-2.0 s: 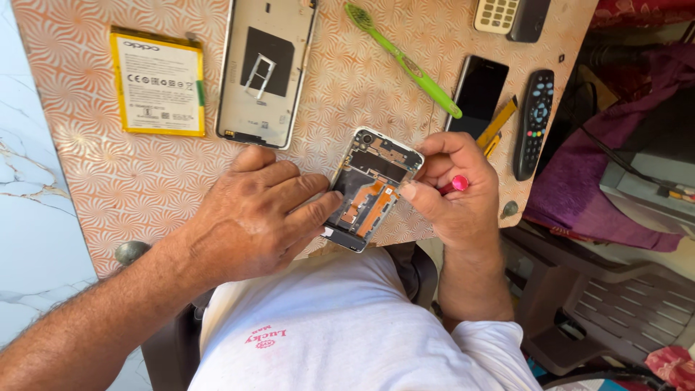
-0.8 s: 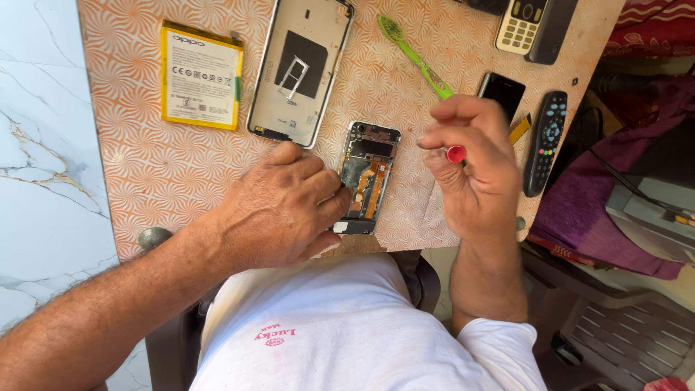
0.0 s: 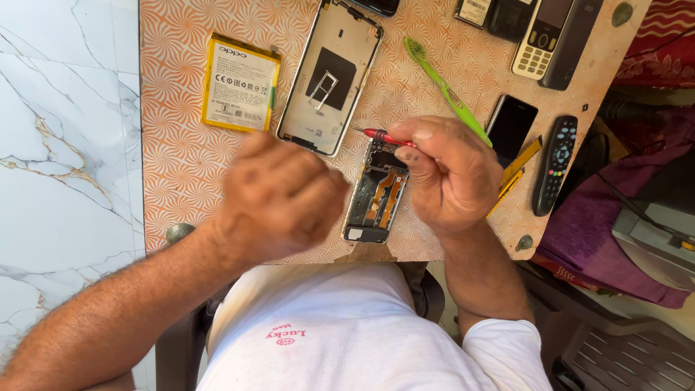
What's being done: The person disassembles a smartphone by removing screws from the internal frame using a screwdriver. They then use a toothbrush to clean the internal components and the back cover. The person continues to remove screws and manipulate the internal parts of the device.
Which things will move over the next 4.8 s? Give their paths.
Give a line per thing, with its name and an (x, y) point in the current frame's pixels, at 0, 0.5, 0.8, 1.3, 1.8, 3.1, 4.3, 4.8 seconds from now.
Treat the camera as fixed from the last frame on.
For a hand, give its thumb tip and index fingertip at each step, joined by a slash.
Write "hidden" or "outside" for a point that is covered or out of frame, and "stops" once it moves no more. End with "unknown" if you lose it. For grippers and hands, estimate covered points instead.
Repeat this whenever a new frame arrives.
red precision screwdriver: (397, 140) (385, 134) (406, 149) (413, 153) (425, 164) (408, 170) (440, 153) (432, 147)
left hand: (338, 181)/(333, 185) (311, 145)/(309, 147) (331, 152)/(329, 141) (339, 164)/(340, 153) (339, 167)/(334, 169) (338, 164)/(329, 170) (354, 239)/(365, 184) (352, 244)/(364, 179)
right hand: (404, 149)/(424, 133) (383, 141)/(403, 127) (419, 157)/(436, 134) (439, 153)/(462, 127) (458, 166)/(484, 134) (421, 179)/(450, 143) (459, 157)/(487, 143) (442, 153)/(466, 137)

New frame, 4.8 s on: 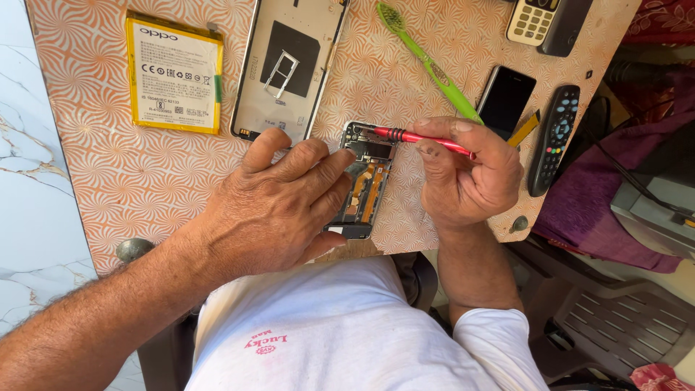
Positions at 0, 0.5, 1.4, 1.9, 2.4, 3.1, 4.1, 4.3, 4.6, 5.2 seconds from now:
red precision screwdriver: (417, 138) (412, 137) (408, 143) (407, 144) (391, 140) (395, 136) (386, 138) (406, 140) (441, 114) (427, 147)
left hand: (333, 247)/(342, 177) (330, 248)/(338, 177) (328, 234)/(338, 179) (330, 234)/(337, 181) (331, 236)/(338, 179) (330, 237)/(340, 179) (327, 243)/(341, 183) (329, 242)/(341, 182) (329, 247)/(342, 178) (324, 242)/(341, 176)
right hand: (429, 146)/(456, 126) (424, 143)/(451, 126) (402, 153)/(422, 123) (408, 158)/(420, 125) (396, 149)/(405, 128) (404, 134)/(414, 113) (398, 129)/(415, 111) (397, 134)/(411, 111) (428, 114)/(458, 69) (396, 162)/(406, 128)

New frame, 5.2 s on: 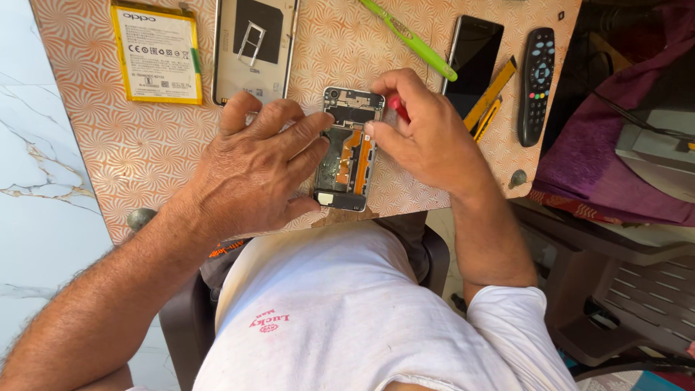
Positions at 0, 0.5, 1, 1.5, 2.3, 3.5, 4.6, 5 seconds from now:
opened smartphone body: (349, 150) (373, 154) (362, 162) (360, 166) (358, 169) (354, 177) (353, 180) (352, 174)
red precision screwdriver: (399, 108) (459, 136) (451, 139) (451, 144) (450, 149) (440, 145) (443, 142) (439, 136)
left hand: (313, 210)/(320, 144) (330, 205)/(331, 131) (322, 182)/(339, 136) (319, 184)/(333, 140) (319, 182)/(335, 143) (324, 189)/(340, 146) (321, 184)/(336, 152) (322, 180)/(336, 152)
right hand: (372, 126)/(376, 92) (409, 143)/(429, 107) (403, 151)/(425, 112) (410, 156)/(422, 115) (406, 163)/(417, 120) (399, 158)/(404, 123) (404, 151)/(408, 126) (402, 146)/(404, 119)

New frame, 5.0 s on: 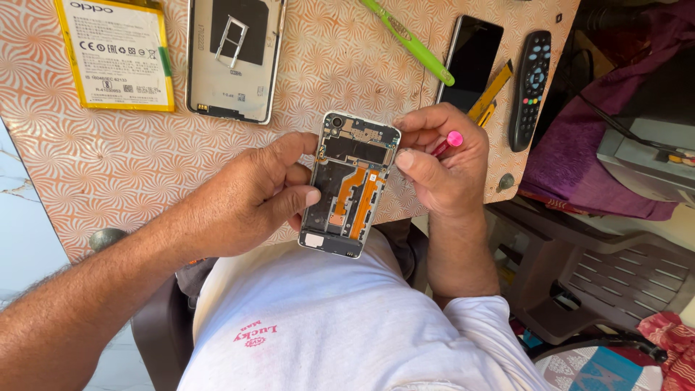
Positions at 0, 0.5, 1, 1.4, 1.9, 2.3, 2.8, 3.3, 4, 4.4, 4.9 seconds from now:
opened smartphone body: (349, 185) (348, 165) (340, 159) (341, 155) (343, 156) (341, 155) (341, 153) (342, 154) (339, 156) stops
red precision screwdriver: (445, 146) (430, 132) (414, 127) stops
left hand: (316, 192)/(331, 159) (316, 189)/(308, 116) (310, 183)/(311, 145) (299, 180)/(306, 144) (300, 183)/(307, 147) (302, 182)/(307, 149) (305, 183)/(308, 152) (301, 190)/(305, 177) stops
right hand: (404, 155)/(407, 124) (384, 140)/(391, 109) (372, 135)/(374, 105) (385, 133)/(378, 103) (386, 135)/(377, 106) (384, 132)/(377, 105) stops

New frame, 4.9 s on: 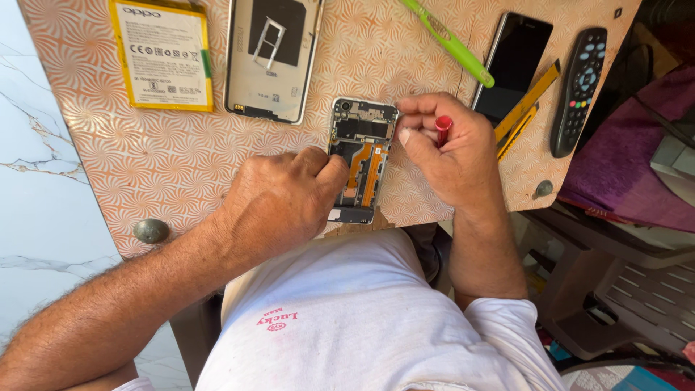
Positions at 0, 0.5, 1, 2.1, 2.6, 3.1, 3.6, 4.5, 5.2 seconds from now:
opened smartphone body: (359, 161) (344, 171) stops
red precision screwdriver: (442, 131) (483, 110) (377, 28) (386, 82) (401, 96) (400, 111) (397, 124) (389, 132) (409, 129)
left hand: (324, 192)/(325, 178) (328, 195)/(331, 179) (328, 197)/(333, 173) (298, 123)/(286, 98) (320, 143)/(307, 120) (316, 134)/(299, 133) (317, 138)/(298, 141) (313, 132)/(294, 141) (314, 143)/(294, 126)
right hand: (405, 132)/(403, 106) (454, 106)/(449, 84) (367, 25)/outside (387, 71)/(420, 29) (409, 88)/(442, 38) (404, 118)/(458, 45) (392, 132)/(449, 69) (380, 141)/(435, 86) (407, 137)/(469, 82)

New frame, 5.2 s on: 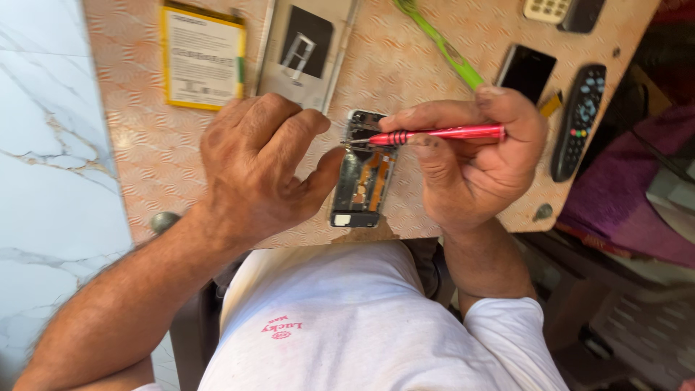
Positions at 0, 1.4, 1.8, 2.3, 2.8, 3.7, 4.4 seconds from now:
opened smartphone body: (364, 171) (372, 159) (371, 157) (369, 160) (367, 160) stops
red precision screwdriver: (428, 135) (467, 143) (461, 140) (457, 139) (453, 142) stops
left hand: (335, 146)/(321, 128) (346, 170)/(339, 163) (350, 168)/(349, 140) (349, 173)/(348, 141) stops
right hand: (425, 142)/(484, 95) (459, 147)/(518, 125) (452, 145)/(508, 119) (448, 143)/(500, 119) (440, 144)/(487, 117) stops

